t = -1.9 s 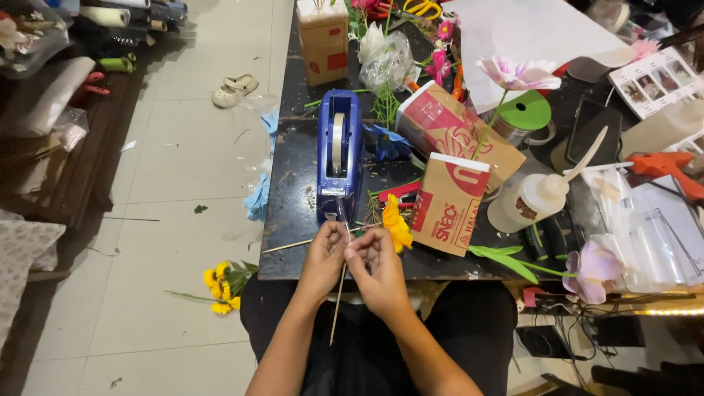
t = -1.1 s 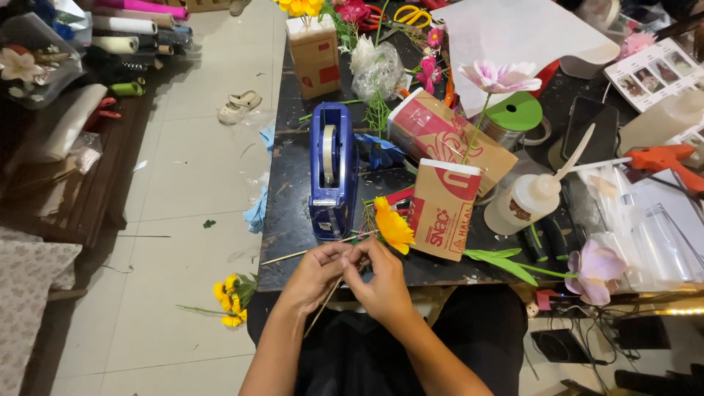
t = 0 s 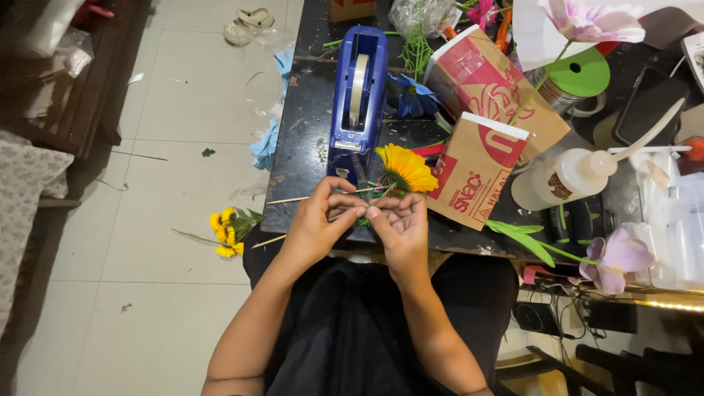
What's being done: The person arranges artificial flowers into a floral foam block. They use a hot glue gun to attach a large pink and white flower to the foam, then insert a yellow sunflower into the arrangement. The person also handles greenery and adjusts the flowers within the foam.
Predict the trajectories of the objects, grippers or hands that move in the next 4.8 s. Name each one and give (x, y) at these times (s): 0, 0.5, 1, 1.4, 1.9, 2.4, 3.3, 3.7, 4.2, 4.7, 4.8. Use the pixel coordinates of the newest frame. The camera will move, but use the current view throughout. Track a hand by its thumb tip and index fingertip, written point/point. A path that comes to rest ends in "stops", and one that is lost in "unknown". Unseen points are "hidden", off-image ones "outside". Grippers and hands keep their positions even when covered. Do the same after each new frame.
yellow sunflower on a wooden stick: (405, 171) (400, 170) (406, 178) (407, 178) (402, 177) (402, 181) (400, 178) (399, 183) (405, 185) stops
left hand: (362, 212)/(352, 191) (353, 210)/(351, 203) (354, 218)/(352, 205) (356, 214)/(357, 208) (353, 215)/(345, 219) (351, 216)/(342, 218) (350, 218)/(332, 211) (352, 217)/(336, 221) (354, 219)/(345, 223) (335, 187)/(335, 180) (335, 173)/(338, 173)
right hand: (372, 209)/(401, 206) (369, 210)/(398, 203) (370, 209)/(401, 205) (371, 208)/(403, 204) (366, 211)/(398, 205) (364, 213)/(397, 207) (360, 214)/(393, 212) (362, 212)/(361, 209) (362, 205)/(361, 212) (357, 208)/(359, 218) (352, 206)/(356, 216)

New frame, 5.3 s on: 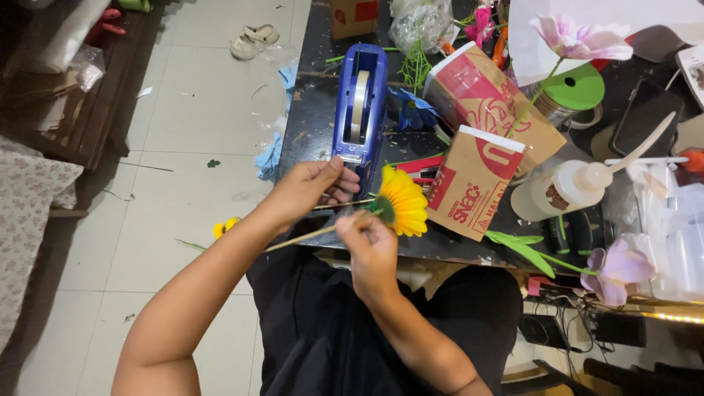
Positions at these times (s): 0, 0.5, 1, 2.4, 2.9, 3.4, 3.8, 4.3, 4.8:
yellow sunflower on a wooden stick: (399, 202) (384, 235) (389, 243) (534, 287) (527, 276) (522, 274) (509, 234) (570, 193) (626, 146)
left hand: (341, 156)/(356, 180) (346, 160)/(350, 178) (338, 174)/(328, 193) (437, 279)/(440, 270) (439, 270)/(436, 264) (432, 264)/(429, 258) (436, 243)/(435, 243) (475, 239)/(478, 216) (533, 192)/(568, 164)
right hand: (334, 227)/(345, 238) (325, 255)/(339, 264) (338, 264)/(348, 273) (442, 285)/(454, 284) (432, 267)/(435, 280) (425, 265)/(457, 279) (423, 247)/(432, 250) (470, 216)/(474, 216) (525, 199)/(515, 194)

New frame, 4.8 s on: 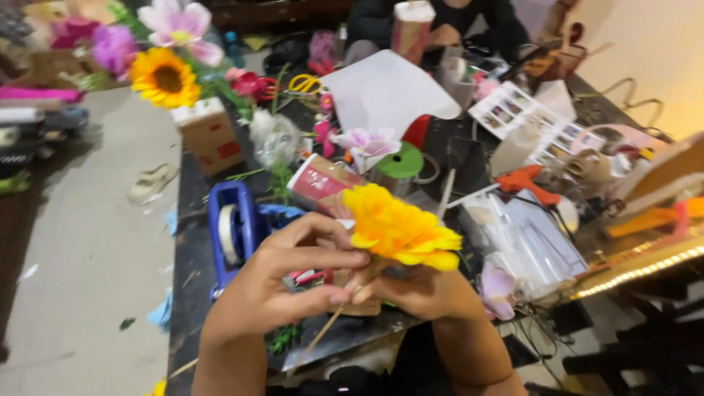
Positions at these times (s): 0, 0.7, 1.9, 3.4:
yellow sunflower on a wooden stick: (398, 231) (367, 248) (410, 334) (454, 274)
left hand: (346, 292)/(363, 261) (344, 273)/(354, 263) (404, 376)/(410, 346) (413, 310)/(420, 300)
right hand: (358, 290)/(352, 287) (386, 237)/(378, 202) (411, 364)/(405, 346) (404, 312)/(410, 300)

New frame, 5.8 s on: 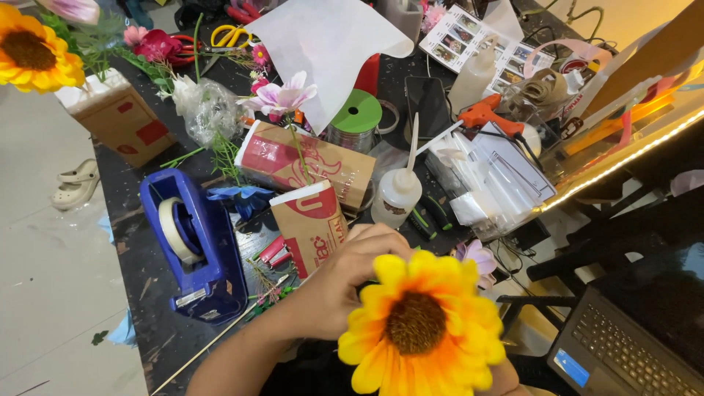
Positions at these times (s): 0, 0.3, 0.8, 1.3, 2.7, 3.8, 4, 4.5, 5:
yellow sunflower on a wooden stick: (420, 324) (416, 288) (396, 216) (377, 173) (318, 222) (451, 195) (446, 200) (440, 202) (464, 201)
left hand: (409, 302)/(419, 280) (407, 287)/(385, 276) (392, 270)/(401, 240) (391, 234)/(371, 233) (396, 252)/(394, 255) (402, 265)/(413, 249) (404, 261)/(415, 244) (410, 258)/(417, 244) (410, 264)/(420, 254)
right hand: (455, 305)/(429, 274) (455, 311)/(435, 284) (402, 272)/(401, 242) (392, 263)/(424, 253) (396, 275)/(452, 296) (417, 262)/(425, 231) (418, 255)/(422, 239) (421, 252)/(420, 247) (417, 265)/(446, 242)

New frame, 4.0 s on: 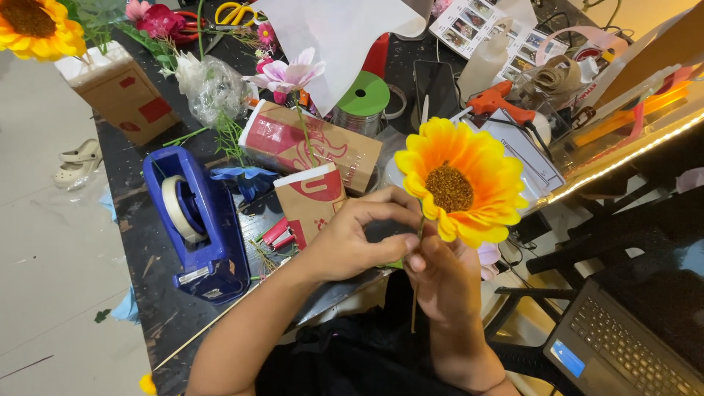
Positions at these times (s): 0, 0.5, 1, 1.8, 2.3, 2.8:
yellow sunflower on a wooden stick: (459, 184) (453, 186) (478, 185) (474, 186) (443, 262) (428, 265)
left hand: (414, 243)/(427, 226) (421, 240)/(429, 226) (422, 246)/(431, 237) (440, 260)/(435, 253) (430, 281)/(433, 258) (417, 281)/(422, 260)
right hand: (427, 239)/(431, 224) (430, 236)/(429, 231) (426, 248)/(456, 226) (433, 264)/(487, 280) (436, 296)/(468, 282) (435, 271)/(473, 242)

